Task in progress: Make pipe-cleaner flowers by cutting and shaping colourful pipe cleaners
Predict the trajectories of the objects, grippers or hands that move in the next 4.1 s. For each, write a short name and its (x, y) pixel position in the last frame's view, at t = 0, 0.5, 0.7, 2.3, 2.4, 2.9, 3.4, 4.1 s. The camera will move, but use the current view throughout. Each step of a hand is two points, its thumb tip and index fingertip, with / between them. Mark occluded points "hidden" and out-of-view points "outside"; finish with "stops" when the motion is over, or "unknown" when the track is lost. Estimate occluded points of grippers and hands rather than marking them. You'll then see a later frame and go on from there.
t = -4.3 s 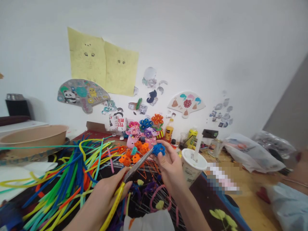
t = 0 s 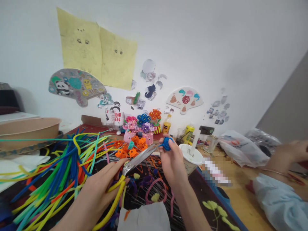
scissors with yellow and red handles: (125, 171) (125, 175) (125, 175) (119, 161) (124, 168) (127, 177) stops
small blue pipe-cleaner flower: (166, 144) (167, 144) (168, 144) (159, 147) (162, 146) (167, 144) stops
left hand: (124, 179)/(128, 162) (123, 180)/(132, 164) (124, 180)/(133, 164) (122, 171)/(116, 151) (120, 174)/(120, 155) (118, 184)/(124, 161) (119, 184)/(127, 162) (120, 185)/(129, 164)
right hand: (169, 139)/(166, 136) (170, 139)/(167, 135) (170, 139)/(168, 135) (158, 142)/(157, 140) (161, 141)/(160, 139) (167, 141)/(166, 138) (169, 140)/(167, 137) (170, 140)/(167, 137)

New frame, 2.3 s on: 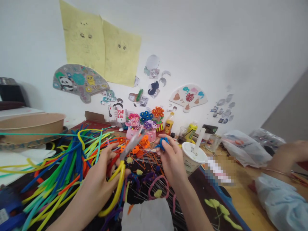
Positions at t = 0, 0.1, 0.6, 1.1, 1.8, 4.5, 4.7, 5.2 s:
scissors with yellow and red handles: (123, 157) (127, 164) (130, 172) (130, 173) (130, 174) (104, 146) (116, 159) (122, 164)
small blue pipe-cleaner flower: (163, 144) (165, 143) (171, 141) (172, 142) (172, 141) (155, 143) (157, 141) (158, 141)
left hand: (126, 167)/(120, 147) (124, 170)/(123, 151) (121, 179)/(127, 157) (122, 179)/(130, 158) (123, 180)/(132, 160) (112, 157)/(101, 140) (119, 163)/(115, 149) (120, 170)/(121, 150)
right hand: (162, 139)/(161, 137) (165, 139)/(164, 136) (172, 138)/(170, 135) (173, 137)/(171, 134) (174, 138)/(172, 135) (153, 146)/(152, 139) (156, 143)/(157, 135) (159, 144)/(157, 138)

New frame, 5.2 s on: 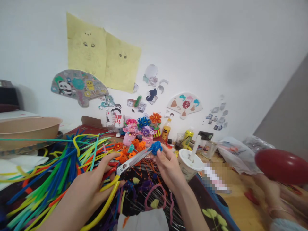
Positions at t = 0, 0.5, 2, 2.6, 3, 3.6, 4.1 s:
scissors with yellow and red handles: (119, 172) (119, 172) (103, 152) (117, 167) (117, 167) (117, 168) (116, 165)
left hand: (117, 178)/(119, 157) (120, 178)/(120, 159) (111, 165)/(102, 145) (114, 177)/(116, 158) unknown

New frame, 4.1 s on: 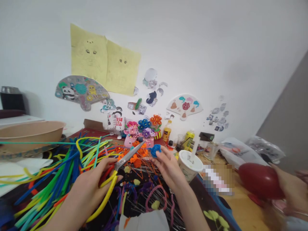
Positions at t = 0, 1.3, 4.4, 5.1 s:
small blue pipe-cleaner flower: (155, 151) (156, 155) (158, 161) (157, 161)
left hand: (118, 176)/(117, 166) (109, 176)/(115, 159) unknown
right hand: (156, 152)/(158, 148) (155, 149)/(153, 155) (149, 165)/(151, 161) (147, 165)/(150, 159)

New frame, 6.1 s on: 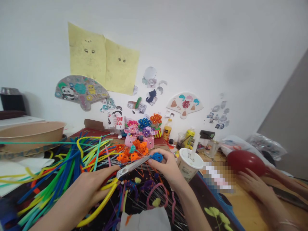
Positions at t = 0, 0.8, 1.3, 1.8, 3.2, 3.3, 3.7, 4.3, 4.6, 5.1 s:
scissors with yellow and red handles: (120, 175) (103, 157) (101, 161) (99, 164) (96, 158) (96, 159) (97, 159) (89, 159) (93, 161) (109, 169)
small blue pipe-cleaner flower: (156, 158) (150, 162) (146, 167) (144, 171) (142, 164) (142, 164) (141, 167) (137, 164) (140, 162) (144, 158)
left hand: (115, 182)/(123, 171) (115, 164)/(108, 151) (120, 170)/(113, 153) (118, 166)/(112, 154) (114, 164)/(108, 155) (114, 162)/(111, 155) (116, 163)/(113, 169) (109, 161)/(100, 154) (114, 163)/(105, 157) (127, 172)/(122, 166)
right hand: (148, 161)/(150, 158) (147, 151)/(144, 165) (143, 151)/(140, 171) (140, 155)/(137, 171) (142, 159)/(136, 159) (144, 157)/(135, 159) (143, 157)/(131, 162) (131, 168)/(132, 158) (136, 161)/(136, 158) (141, 157)/(142, 153)

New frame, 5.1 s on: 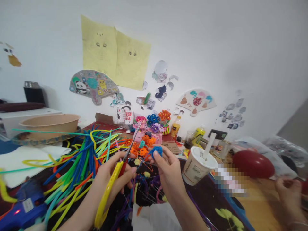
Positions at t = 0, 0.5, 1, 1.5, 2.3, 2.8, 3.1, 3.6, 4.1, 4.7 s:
scissors with yellow and red handles: (123, 161) (125, 162) (127, 163) (130, 167) (131, 170) (130, 169) (127, 160) (131, 167) stops
small blue pipe-cleaner flower: (156, 153) (162, 149) (167, 147) (170, 146) stops
right hand: (153, 151)/(154, 147) (158, 148)/(159, 141) (164, 149)/(164, 140) (168, 148)/(167, 140) (169, 147)/(168, 139) (168, 147)/(168, 140) (167, 144)/(166, 140) (168, 143)/(167, 141) (167, 145)/(166, 139) (170, 147)/(167, 139)

